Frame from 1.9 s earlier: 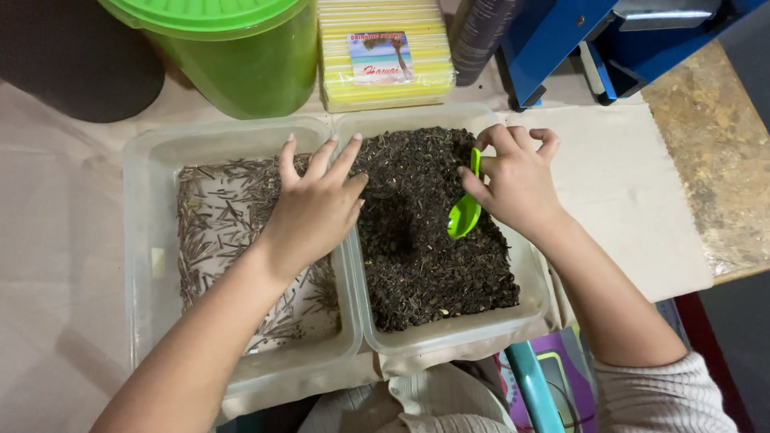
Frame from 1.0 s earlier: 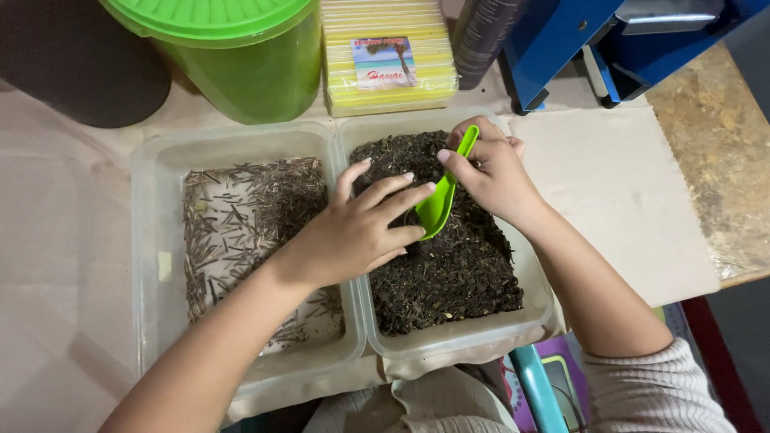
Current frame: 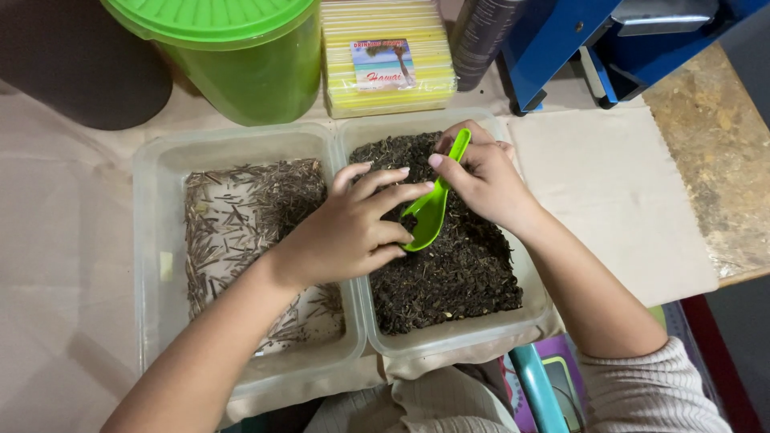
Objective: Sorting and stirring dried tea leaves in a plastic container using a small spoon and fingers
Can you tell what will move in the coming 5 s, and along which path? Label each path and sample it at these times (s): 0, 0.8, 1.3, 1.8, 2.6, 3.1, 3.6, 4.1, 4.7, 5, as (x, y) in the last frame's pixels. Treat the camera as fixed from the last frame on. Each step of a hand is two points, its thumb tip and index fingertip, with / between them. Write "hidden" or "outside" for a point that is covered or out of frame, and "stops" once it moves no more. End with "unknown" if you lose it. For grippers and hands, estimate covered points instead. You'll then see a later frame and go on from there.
green plastic spoon: (433, 202) (427, 192) (426, 196) (428, 189) (477, 228) (460, 240) (462, 246) (464, 245) (443, 212) (442, 208)
left hand: (399, 252)/(404, 245) (386, 237)/(402, 200) (398, 242)/(396, 229) (394, 218)/(394, 216) (337, 200)/(337, 172) (320, 195)/(344, 176) (322, 195)/(345, 177) (336, 199)/(354, 177) (407, 258)/(412, 244) (403, 251)/(408, 244)
right hand: (432, 160)/(444, 178) (438, 154)/(439, 167) (437, 160)/(435, 170) (431, 167)/(436, 168) (480, 214)/(494, 197) (473, 229)/(473, 223) (473, 232)/(477, 228) (472, 230)/(473, 228) (454, 190)/(454, 191) (455, 184)/(457, 188)

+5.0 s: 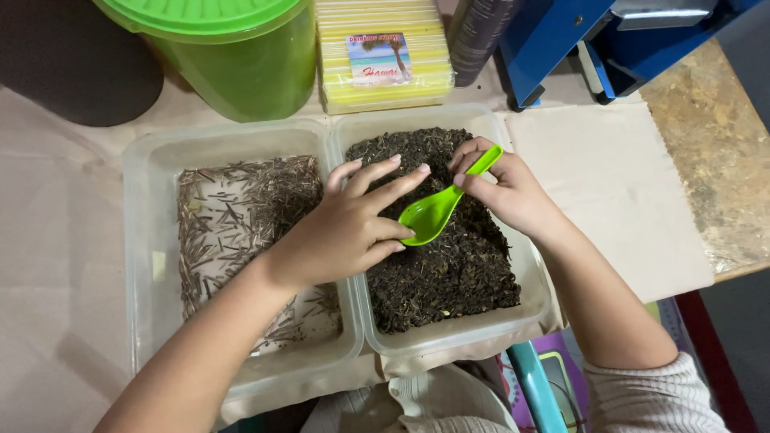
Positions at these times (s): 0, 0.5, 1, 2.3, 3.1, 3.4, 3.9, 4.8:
green plastic spoon: (440, 204) (463, 163) (497, 240) (413, 193) (410, 199) (411, 199) (412, 199) (426, 196)
left hand: (401, 248)/(406, 242) (374, 200)/(363, 202) (364, 202)/(355, 183) (353, 217)/(352, 198) (354, 223)/(356, 204) (361, 230)/(369, 217) (388, 267)/(379, 238) (383, 230)/(395, 226)
right hand: (454, 180)/(456, 184) (469, 171)/(470, 156) (483, 220)/(506, 214) (425, 184)/(429, 182) (416, 183)/(425, 185) (418, 180)/(427, 181) (420, 179)/(426, 180) (443, 161)/(440, 169)

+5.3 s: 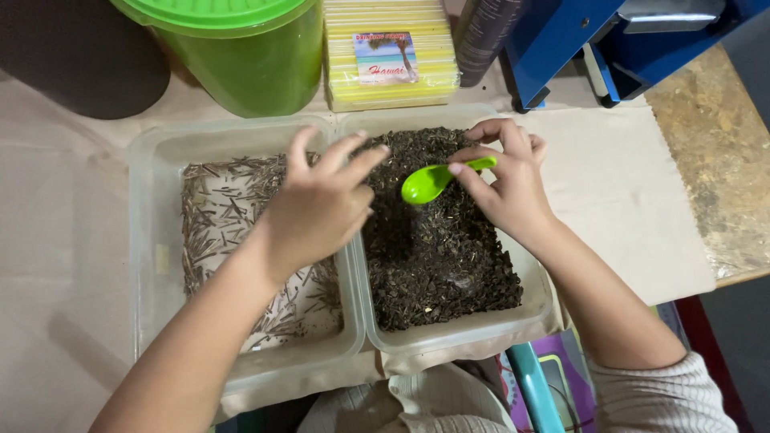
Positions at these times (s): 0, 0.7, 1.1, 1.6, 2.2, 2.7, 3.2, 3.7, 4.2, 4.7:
green plastic spoon: (438, 179) (476, 200) (464, 200) (461, 195) (417, 168) (412, 179) (414, 174) (406, 169) (407, 194) (402, 215)
left hand: (365, 204)/(360, 209) (327, 191)/(343, 181) (329, 196)/(348, 183) (329, 199)/(351, 190) (387, 219)/(396, 200) (386, 220)/(401, 214) (387, 220)/(394, 217) (386, 220)/(390, 206) (356, 191)/(360, 175) (355, 191)/(351, 180)
right hand: (454, 164)/(456, 162) (485, 169)/(511, 184) (475, 170)/(494, 185) (474, 170)/(488, 179) (429, 129)/(428, 141) (421, 139)/(422, 152) (423, 134)/(420, 148) (422, 136)/(417, 144) (424, 201)/(422, 202) (435, 224)/(423, 226)

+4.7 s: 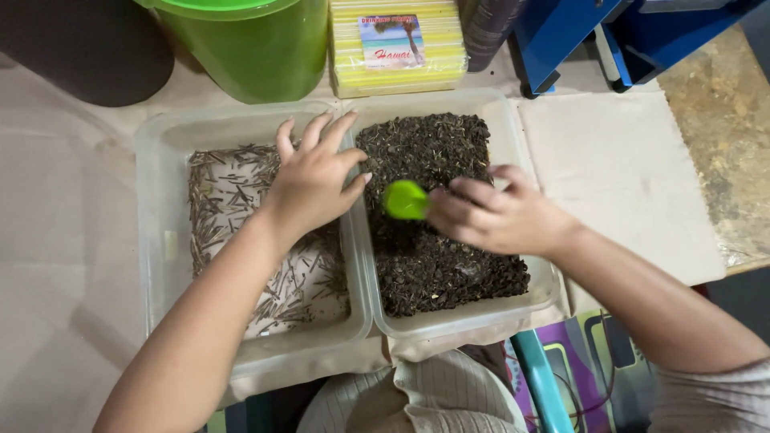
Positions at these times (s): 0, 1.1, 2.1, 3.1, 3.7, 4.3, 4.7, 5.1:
green plastic spoon: (411, 202) (401, 168) (431, 119) (410, 122) (406, 132) (409, 133) (409, 135) (410, 144)
left hand: (365, 179)/(361, 167) (366, 182)/(360, 167) (364, 180)/(360, 165) (367, 180)/(361, 166) (367, 180)/(364, 166) (366, 180)/(363, 166) (367, 180)/(364, 164) (369, 176)/(382, 137)
right hand: (445, 211)/(433, 213) (418, 176)/(409, 168) (449, 130)/(449, 112) (415, 126)/(414, 117) (420, 125)/(421, 129) (426, 121)/(428, 123) (426, 117)/(429, 121) (427, 110)/(426, 120)

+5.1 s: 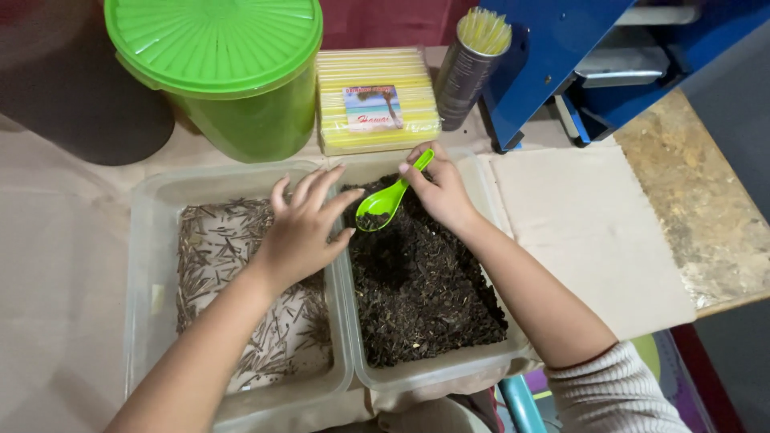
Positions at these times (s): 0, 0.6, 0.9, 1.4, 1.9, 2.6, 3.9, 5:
green plastic spoon: (390, 197) (394, 202) (395, 199) (396, 204) (395, 208) (413, 189) (425, 212) (424, 229)
left hand: (349, 229)/(361, 193) (374, 238)/(374, 221) (373, 249)/(379, 230) (373, 250)/(383, 231) (371, 255)/(388, 225) (363, 250)/(345, 198) (359, 250)/(343, 192) (357, 258)/(358, 169)
right hand: (404, 167)/(404, 175) (406, 167)/(404, 180) (408, 165)/(405, 180) (407, 167)/(404, 182) (404, 170)/(398, 185) (415, 191)/(423, 187) (440, 208)/(440, 206) (440, 235)/(430, 237)

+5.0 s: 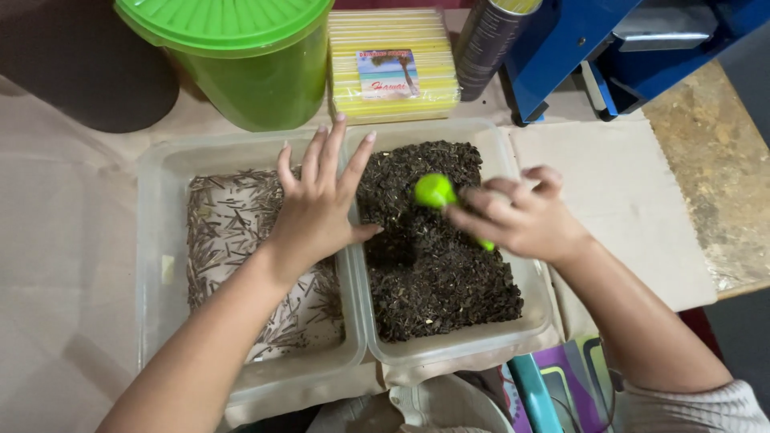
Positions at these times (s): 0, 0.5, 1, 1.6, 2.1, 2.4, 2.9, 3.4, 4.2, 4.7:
green plastic spoon: (443, 200) (448, 216) (405, 165) (471, 149) (453, 154) (429, 144) (432, 152) (432, 153) (426, 170) (419, 189)
left hand: (372, 230)/(375, 134) (378, 232)/(366, 147) (375, 228)/(364, 159) (376, 229)/(364, 165) (376, 229)/(364, 166) (376, 228)/(363, 168) (377, 228)/(363, 170) (378, 228)/(364, 171) (381, 217)/(395, 183) (385, 226)/(393, 216)
right hand: (460, 207)/(450, 208) (453, 233)/(447, 213) (409, 175)/(413, 158) (485, 151)/(487, 143) (463, 155)/(470, 150) (439, 143)/(444, 136) (446, 142)/(450, 141) (446, 141)/(449, 139) (445, 141)/(442, 148) (431, 160)/(428, 166)

